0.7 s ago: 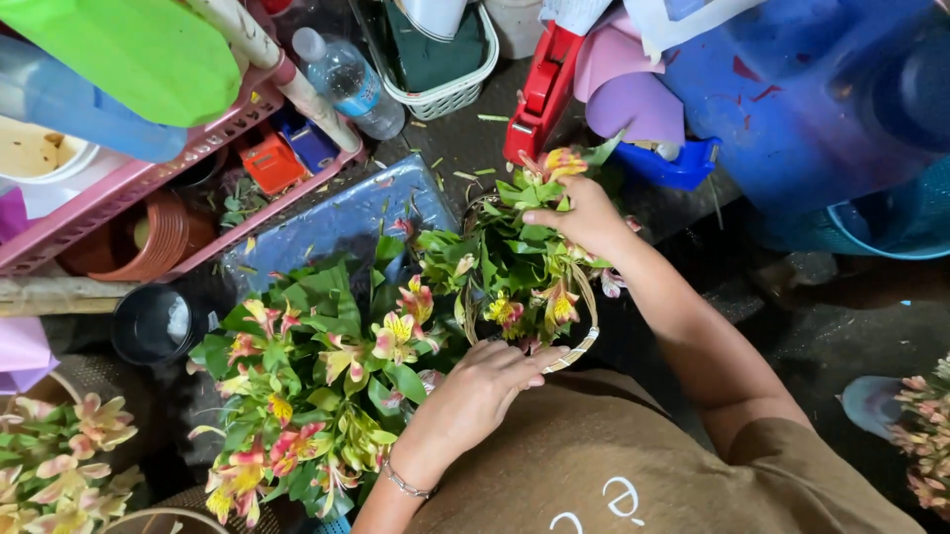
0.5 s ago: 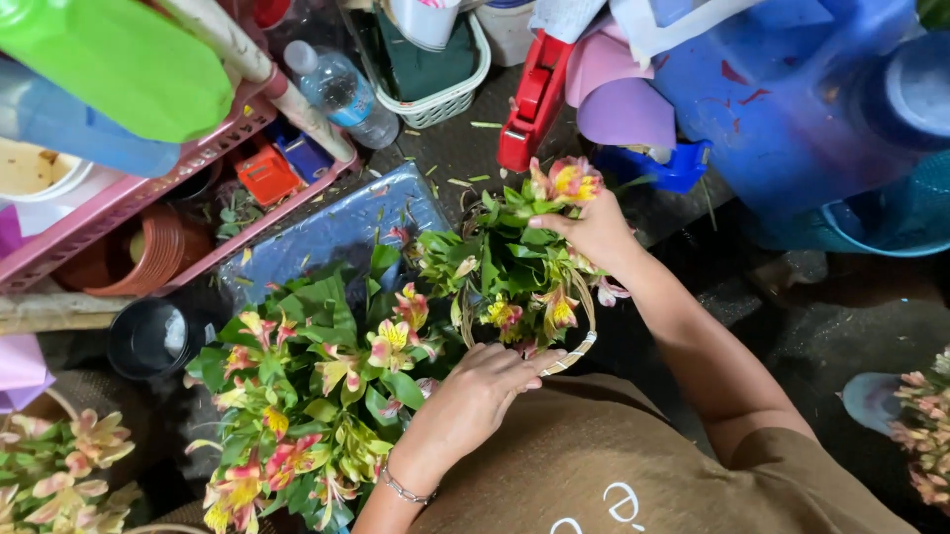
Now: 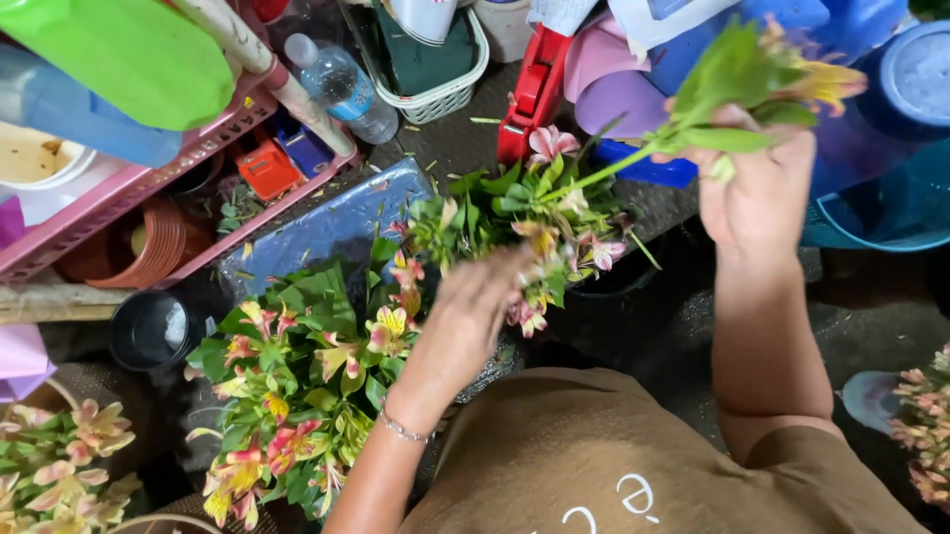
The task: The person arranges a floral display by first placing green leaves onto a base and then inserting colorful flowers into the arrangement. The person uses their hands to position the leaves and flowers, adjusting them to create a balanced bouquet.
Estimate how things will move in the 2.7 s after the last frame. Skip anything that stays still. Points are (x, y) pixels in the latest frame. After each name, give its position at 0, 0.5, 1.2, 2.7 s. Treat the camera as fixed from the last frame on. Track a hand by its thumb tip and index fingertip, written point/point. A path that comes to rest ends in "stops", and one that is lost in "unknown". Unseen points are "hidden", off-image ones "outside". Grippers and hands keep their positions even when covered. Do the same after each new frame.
yellow-pink alstroemeria stem: (750, 89) (489, 234) (304, 272) (245, 331)
small wicker basket of flowers: (522, 231) (498, 211) stops
left hand: (518, 296)/(529, 260) (447, 334)/(453, 310) (272, 496)/(276, 468) (403, 387)/(416, 360)
right hand: (708, 115)/(711, 121) (514, 303)/(497, 267) (321, 314)/(314, 282) (547, 200)/(537, 199)

